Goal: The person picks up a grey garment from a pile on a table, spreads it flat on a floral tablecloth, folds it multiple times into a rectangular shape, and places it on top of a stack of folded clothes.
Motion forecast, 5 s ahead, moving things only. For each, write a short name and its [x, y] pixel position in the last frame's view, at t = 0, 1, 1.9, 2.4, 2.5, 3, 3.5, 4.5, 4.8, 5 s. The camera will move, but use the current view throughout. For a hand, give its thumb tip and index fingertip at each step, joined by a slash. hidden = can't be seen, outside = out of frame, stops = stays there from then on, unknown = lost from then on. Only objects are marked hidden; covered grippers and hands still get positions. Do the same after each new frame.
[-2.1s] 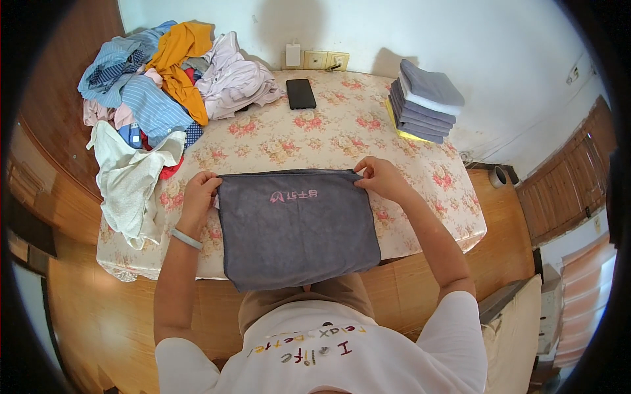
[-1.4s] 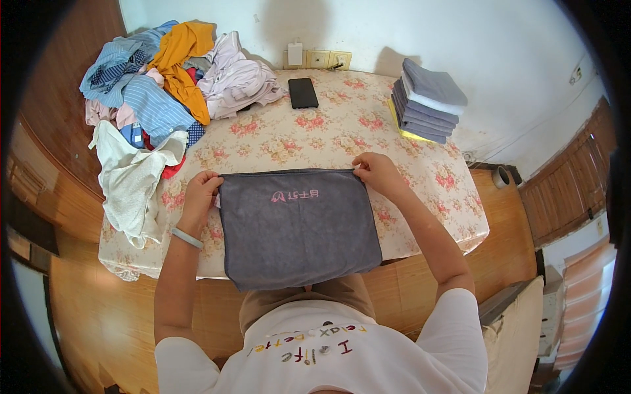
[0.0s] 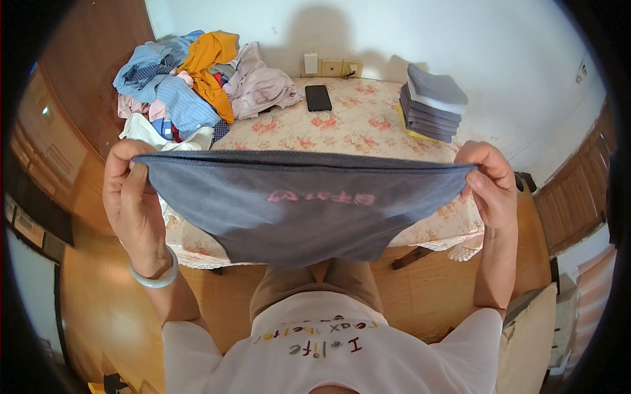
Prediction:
grey towel with pink lettering: [306, 205] [323, 89] [324, 187] stops
left hand: [143, 156]/[150, 147] [225, 23]/[227, 24] [245, 243]/[248, 237] [259, 159]/[254, 157] [268, 142]/[259, 144] [262, 129]/[263, 135] [262, 137]/[259, 132] [265, 135]/[266, 125] [265, 138]/[266, 131] [285, 148]/[283, 133]
right hand: [448, 178]/[447, 166] [425, 40]/[425, 42] [407, 247]/[403, 240] [388, 146]/[390, 149] [382, 138]/[388, 143] [381, 135]/[386, 139] [380, 134]/[386, 139] [382, 136]/[384, 129] [376, 145]/[379, 133] [367, 148]/[371, 132]

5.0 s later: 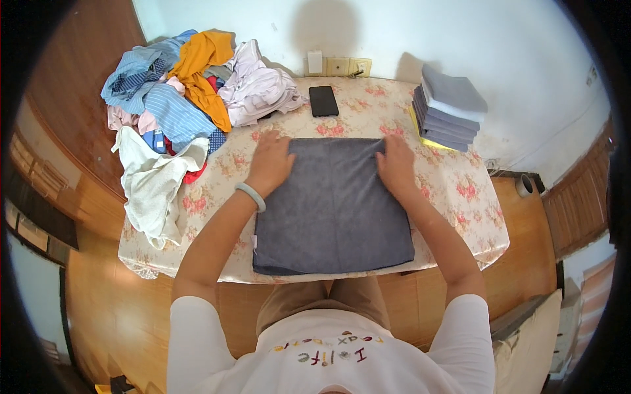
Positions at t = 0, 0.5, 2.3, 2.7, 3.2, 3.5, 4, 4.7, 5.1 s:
left hand: [289, 156]/[286, 139] [292, 165]/[281, 141] [259, 274]/[258, 270] [337, 282]/[339, 250] unknown
right hand: [377, 156]/[382, 138] [382, 155]/[394, 139] [409, 265]/[407, 256] [337, 212]/[333, 189] [323, 151]/[328, 129] [288, 195]/[281, 167] [274, 194]/[271, 164] [294, 209]/[289, 178] [356, 150]/[360, 130]

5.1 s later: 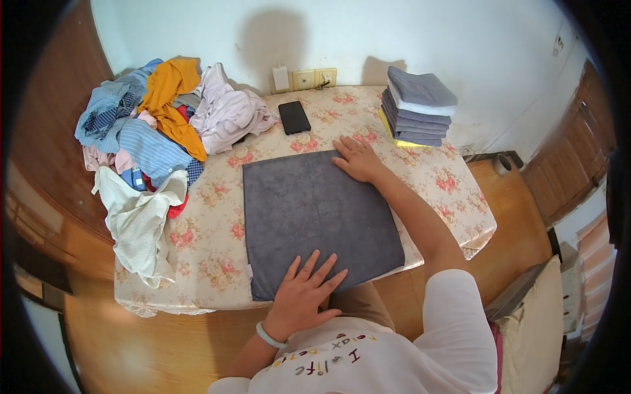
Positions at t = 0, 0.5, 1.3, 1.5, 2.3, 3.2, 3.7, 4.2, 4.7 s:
right hand: [332, 164]/[333, 143] [341, 192]/[342, 166] [310, 186]/[308, 161] [296, 216]/[288, 187] [254, 197]/[253, 170] [386, 209]/[391, 184] unknown

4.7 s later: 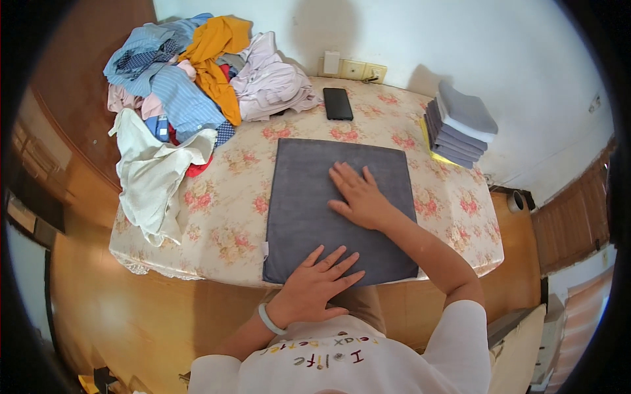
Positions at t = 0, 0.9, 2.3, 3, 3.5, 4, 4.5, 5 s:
grey towel with pink lettering: [341, 208] [341, 208] [348, 215] [349, 213] [349, 210] [349, 219] [351, 220] [343, 203]
left hand: [348, 308]/[362, 273] [349, 308]/[364, 273] [265, 280]/[266, 273] [259, 267]/[258, 262] [254, 272]/[257, 264] [255, 286]/[262, 277] [265, 233]/[265, 225] [278, 168]/[273, 168]
right hand: [338, 196]/[342, 163] [282, 159]/[290, 134] [409, 275]/[412, 261] [409, 269]/[411, 252] [418, 267]/[415, 259] [428, 278]/[426, 273] [434, 230]/[432, 222] [407, 180]/[411, 180]

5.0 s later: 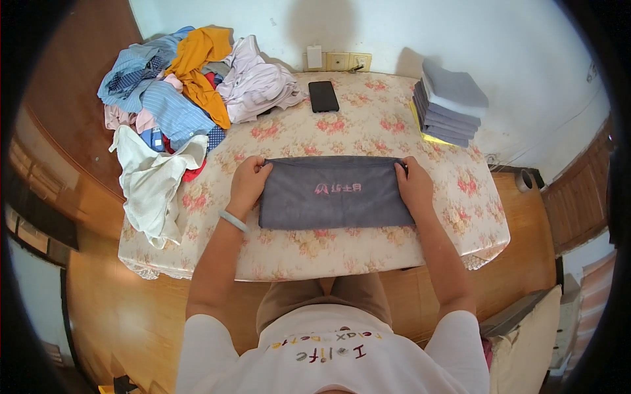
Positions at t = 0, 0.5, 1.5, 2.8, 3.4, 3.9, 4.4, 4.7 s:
left hand: [270, 164]/[265, 165] [267, 166]/[262, 166] [324, 209]/[320, 176] unknown
right hand: [399, 164]/[404, 164] [402, 161]/[407, 163] [353, 201]/[357, 170] [360, 249]/[350, 215] [400, 168]/[403, 167] [382, 173]/[386, 161] [380, 176]/[389, 154] [382, 174]/[390, 153]

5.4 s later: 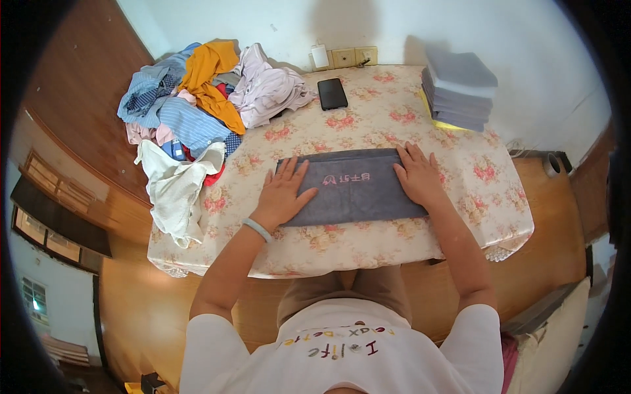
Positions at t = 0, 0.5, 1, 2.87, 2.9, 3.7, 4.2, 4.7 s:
left hand: [316, 192]/[307, 163] [361, 212]/[358, 177] [305, 195]/[291, 166] [341, 192]/[333, 159] [340, 192]/[332, 159] [356, 207]/[347, 169] [333, 196]/[324, 163] [303, 171]/[299, 155]
right hand: [397, 166]/[401, 146] [396, 166]/[400, 147] [396, 166]/[400, 146] [341, 189]/[341, 163] [342, 190]/[343, 163] [357, 186]/[357, 161] [386, 169]/[396, 146] [415, 150]/[424, 143]

